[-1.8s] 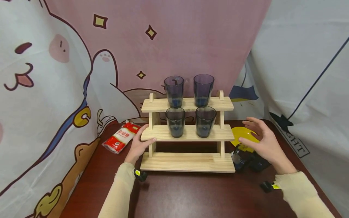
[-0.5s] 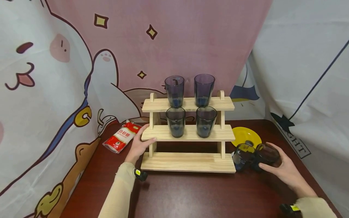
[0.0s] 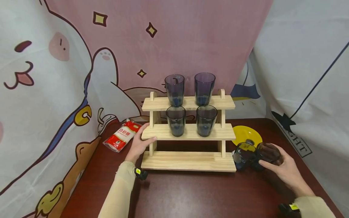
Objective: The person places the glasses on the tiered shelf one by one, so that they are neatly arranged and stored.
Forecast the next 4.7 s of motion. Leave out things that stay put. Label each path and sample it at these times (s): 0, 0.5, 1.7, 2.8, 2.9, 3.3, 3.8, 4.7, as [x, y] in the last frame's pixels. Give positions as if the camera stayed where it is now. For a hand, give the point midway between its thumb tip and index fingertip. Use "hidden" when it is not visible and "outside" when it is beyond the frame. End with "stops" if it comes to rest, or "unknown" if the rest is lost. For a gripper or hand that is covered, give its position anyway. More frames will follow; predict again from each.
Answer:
dark translucent drinking glass: [266, 156] [270, 161] [271, 163] [204, 156] [199, 155] [188, 153] [181, 153] [177, 152]
right hand: [268, 152] [273, 155] [272, 158] [203, 152] [199, 152] [188, 150] [181, 151] [179, 150]

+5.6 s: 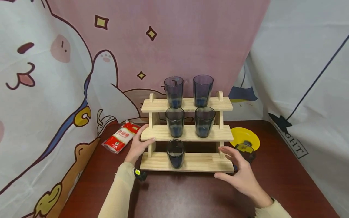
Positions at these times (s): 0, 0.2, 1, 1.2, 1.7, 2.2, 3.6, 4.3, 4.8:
dark translucent drinking glass: [245, 154] [245, 154] [245, 154] [243, 156] [243, 157] [246, 158] [231, 154] [212, 154] [208, 153]
right hand: [222, 160] [235, 159] [251, 153] [248, 154] [245, 152] [249, 154] [233, 150] [214, 149] [209, 149]

